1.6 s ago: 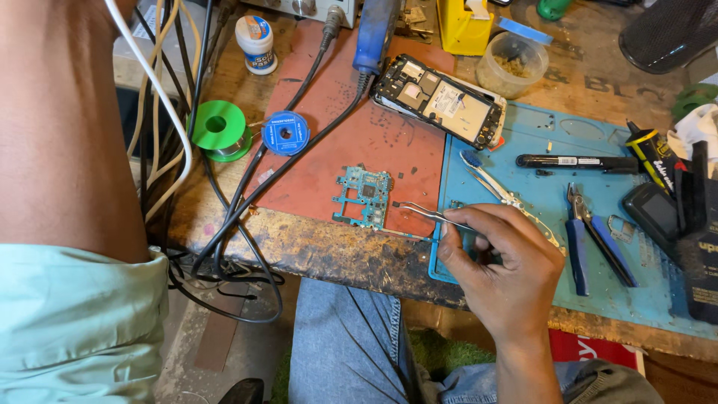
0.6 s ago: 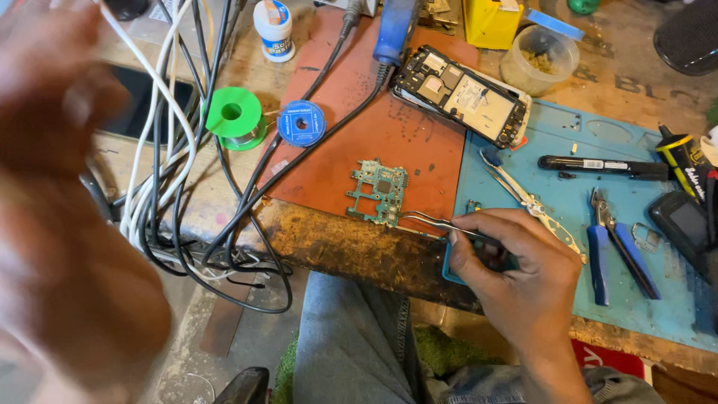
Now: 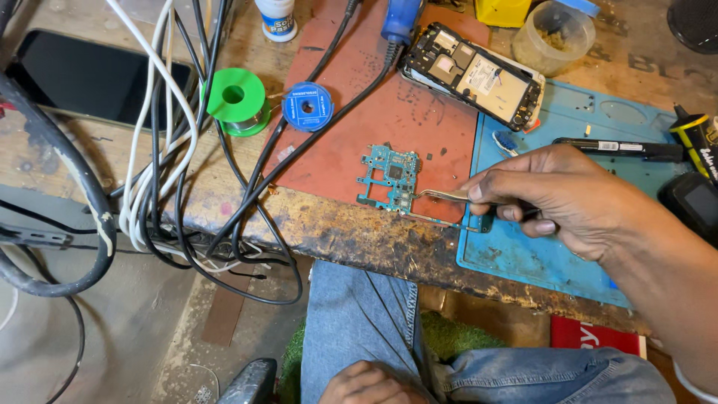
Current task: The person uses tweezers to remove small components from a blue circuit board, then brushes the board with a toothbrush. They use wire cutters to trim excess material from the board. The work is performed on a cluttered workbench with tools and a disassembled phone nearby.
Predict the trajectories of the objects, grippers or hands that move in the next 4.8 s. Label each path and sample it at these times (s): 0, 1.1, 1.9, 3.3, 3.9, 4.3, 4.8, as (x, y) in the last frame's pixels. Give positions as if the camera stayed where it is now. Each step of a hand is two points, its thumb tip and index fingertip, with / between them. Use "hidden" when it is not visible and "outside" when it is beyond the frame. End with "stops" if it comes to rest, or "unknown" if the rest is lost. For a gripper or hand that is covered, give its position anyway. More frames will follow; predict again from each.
curved metal tweezers: (462, 199) (447, 175) (460, 156) (449, 165) (454, 172) (455, 157) (441, 163)
right hand: (483, 190)/(472, 196) (457, 166)/(459, 177) (466, 173)/(466, 144) (461, 173)/(453, 153) (465, 165)/(470, 182) (470, 166)/(465, 144) (455, 178)/(451, 161)

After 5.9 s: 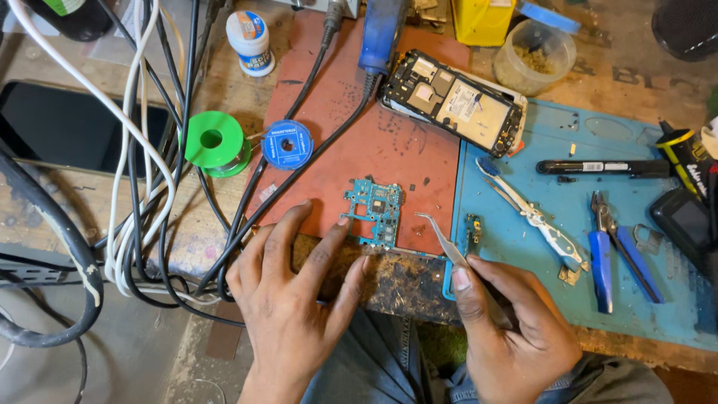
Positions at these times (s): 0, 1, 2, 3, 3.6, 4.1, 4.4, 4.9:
curved metal tweezers: (458, 258) (443, 272) (466, 297) (447, 307) (425, 310) stops
blue circuit board: (376, 212) (357, 226) (358, 233) (360, 225) (366, 228) stops
left hand: (361, 266)/(340, 225) (346, 276)/(326, 258) (339, 281)/(322, 258) (357, 287)/(306, 199) (362, 275)/(299, 202) (368, 284)/(297, 207) stops
right hand: (463, 277)/(479, 259) (445, 285)/(467, 270) (450, 296)/(473, 278) (434, 304)/(452, 273) (405, 308)/(426, 290) (406, 312)/(423, 295) (407, 314)/(424, 297) (409, 317)/(427, 303)

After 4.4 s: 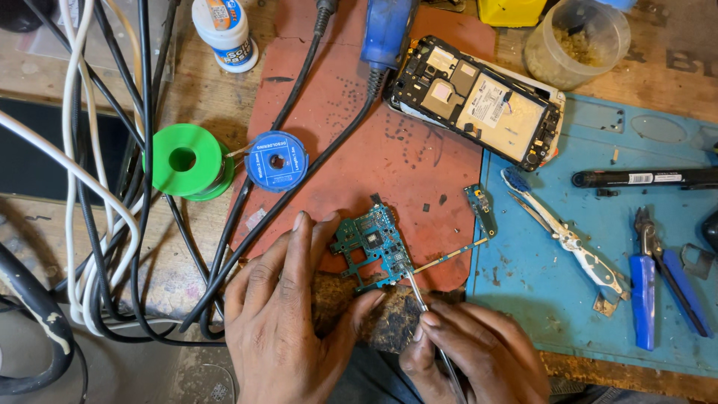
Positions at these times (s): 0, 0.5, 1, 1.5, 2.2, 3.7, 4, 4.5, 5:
curved metal tweezers: (432, 328) (435, 329) (411, 323) (413, 317) (581, 238) (442, 326) (443, 327) (451, 334) (439, 335)
tiny square chip: (371, 238) (371, 238) (371, 238) (376, 237) hidden (440, 181) stops
left hand: (374, 295)/(293, 217) (373, 292)/(295, 215) (375, 288)/(301, 214) (377, 286)/(307, 212) (375, 282)/(309, 208) (375, 291)/(308, 218) stops
right hand: (415, 326)/(434, 311) (417, 328)/(438, 317) (398, 292)/(420, 276) (398, 290)/(416, 275) (546, 216)/(579, 198) (423, 328)/(443, 306) (421, 325)/(441, 304) (419, 344)/(455, 317) (416, 319)/(436, 297)

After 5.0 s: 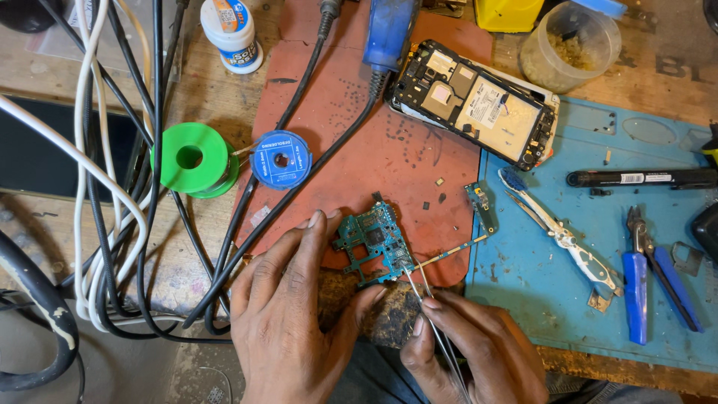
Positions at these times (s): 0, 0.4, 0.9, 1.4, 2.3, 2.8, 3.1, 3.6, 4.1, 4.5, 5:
curved metal tweezers: (439, 331) (443, 327) (439, 333) (491, 324) (516, 253) stops
blue circuit board: (376, 242) (376, 242) (376, 243) (375, 242) (367, 235) (352, 230) (350, 230) (361, 231) (364, 232) (367, 231) (370, 230)
white toothbrush with blue bristles: (560, 231) (560, 231) (560, 231) (560, 231) (595, 243) (607, 268) (591, 266) (466, 309) (457, 315) (450, 299) (443, 284)
left hand: (376, 292)/(313, 217) (378, 292)/(316, 218) (377, 291)/(317, 218) (374, 291)/(316, 217) (366, 280)/(306, 206) (348, 276)/(288, 201) (348, 279)/(277, 197) (357, 276)/(290, 194) (365, 277)/(291, 193) (367, 273)/(293, 191) (370, 271)/(299, 190)
right hand: (415, 318)/(436, 296) (421, 321)/(439, 298) (421, 330)/(434, 312) (464, 328)/(502, 313) (588, 280)/(611, 261) (589, 287)/(615, 274) (579, 282)/(595, 270) (459, 329)/(471, 303) (447, 332)/(454, 301) (439, 313)/(448, 286) (438, 298)/(446, 271)

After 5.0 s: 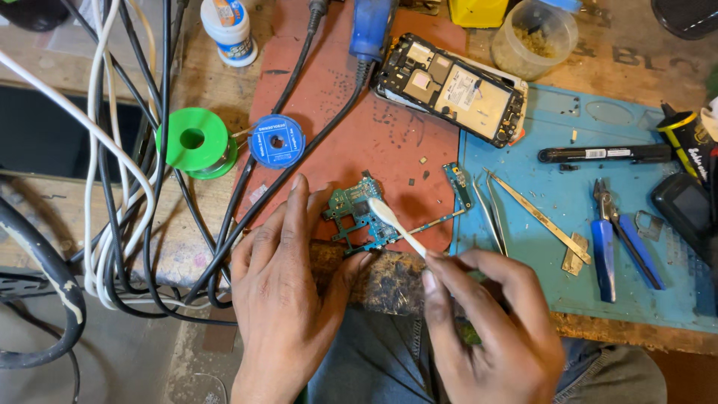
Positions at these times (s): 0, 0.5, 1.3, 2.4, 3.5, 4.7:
white toothbrush with blue bristles: (429, 256) (441, 236) (488, 226) (449, 250) (438, 258) (483, 238)
right hand: (427, 278)/(433, 251) (436, 241)/(447, 226) (482, 236)/(503, 227) (438, 247)/(449, 233) (430, 260)/(442, 244) (478, 238)/(499, 227)

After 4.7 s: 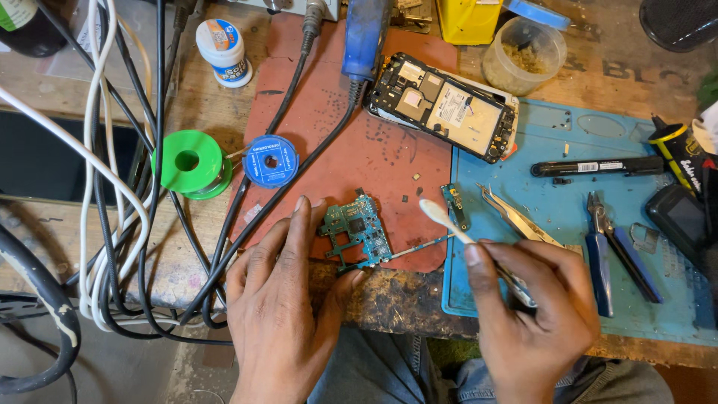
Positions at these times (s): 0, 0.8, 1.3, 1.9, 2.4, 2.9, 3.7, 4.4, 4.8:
blue circuit board: (355, 232) (373, 253) (366, 253) (362, 246) (367, 277) (371, 262) (372, 259) stops
white toothbrush with blue bristles: (479, 251) (560, 296) (535, 299) (501, 282) (571, 336) (513, 275) (515, 238) (515, 235) (519, 227)
left hand: (358, 279)/(297, 203) (364, 301)/(308, 214) (357, 301)/(321, 227) (342, 295)/(326, 236) (348, 309)/(325, 253) (365, 310)/(351, 244) (373, 302)/(333, 215) (380, 303)/(325, 214) (378, 297)/(315, 208)
right hand: (475, 251)/(495, 240) (510, 277)/(531, 241) (493, 276)/(523, 238) (481, 272)/(513, 236) (521, 287)/(526, 272) (494, 269)/(507, 249) (501, 253)/(528, 237) (506, 249)/(532, 228) (512, 246)/(540, 224)

